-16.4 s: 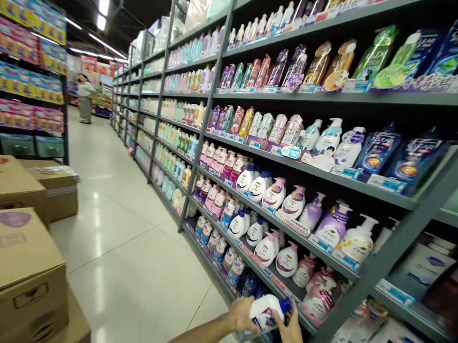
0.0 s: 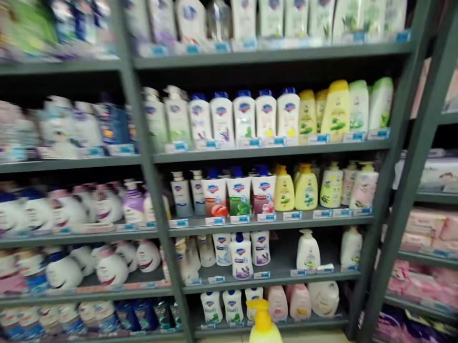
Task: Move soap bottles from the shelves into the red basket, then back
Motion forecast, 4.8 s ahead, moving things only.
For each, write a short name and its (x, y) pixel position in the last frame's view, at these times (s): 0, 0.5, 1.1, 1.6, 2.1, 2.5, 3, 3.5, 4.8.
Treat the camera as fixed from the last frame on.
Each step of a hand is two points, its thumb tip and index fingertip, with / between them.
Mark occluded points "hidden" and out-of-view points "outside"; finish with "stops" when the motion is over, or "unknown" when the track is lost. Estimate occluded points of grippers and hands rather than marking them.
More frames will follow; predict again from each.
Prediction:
yellow pump soap bottle: hidden hidden (310, 256) (287, 239) (294, 255) (292, 258) (291, 256) (319, 184) (307, 191)

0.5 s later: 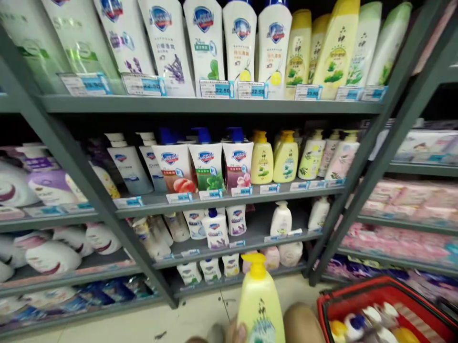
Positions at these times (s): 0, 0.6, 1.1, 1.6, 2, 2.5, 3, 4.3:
yellow pump soap bottle: hidden (286, 231) (264, 215) (270, 229) (268, 232) (267, 230) (303, 156) (289, 164)

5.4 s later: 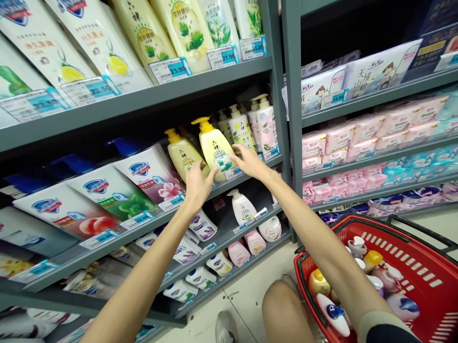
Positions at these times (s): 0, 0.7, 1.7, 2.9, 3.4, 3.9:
left hand: (218, 168)/(211, 163) (225, 173)/(225, 176) (229, 309)/(224, 306) (238, 286)/(236, 281) (236, 287)/(234, 282) (230, 288)/(229, 283)
right hand: (232, 155)/(230, 149) (242, 164)/(240, 166) (347, 278)/(342, 276) (306, 283)/(310, 284) unknown

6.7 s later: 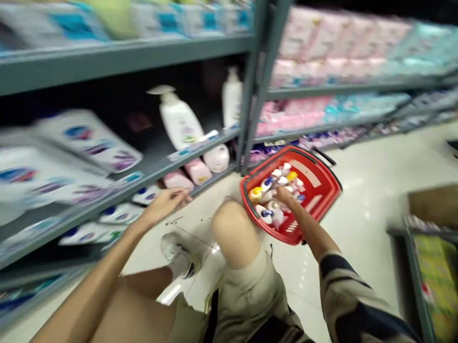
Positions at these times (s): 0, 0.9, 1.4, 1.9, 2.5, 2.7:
white pump soap bottle with floral label: hidden (294, 187) (154, 195) (143, 196) (154, 189) (157, 192)
left hand: (192, 191)/(197, 192) (291, 200)/(284, 182) (140, 195)/(163, 186) (133, 191)/(147, 189) (134, 182)/(158, 184) (128, 185)/(161, 183)

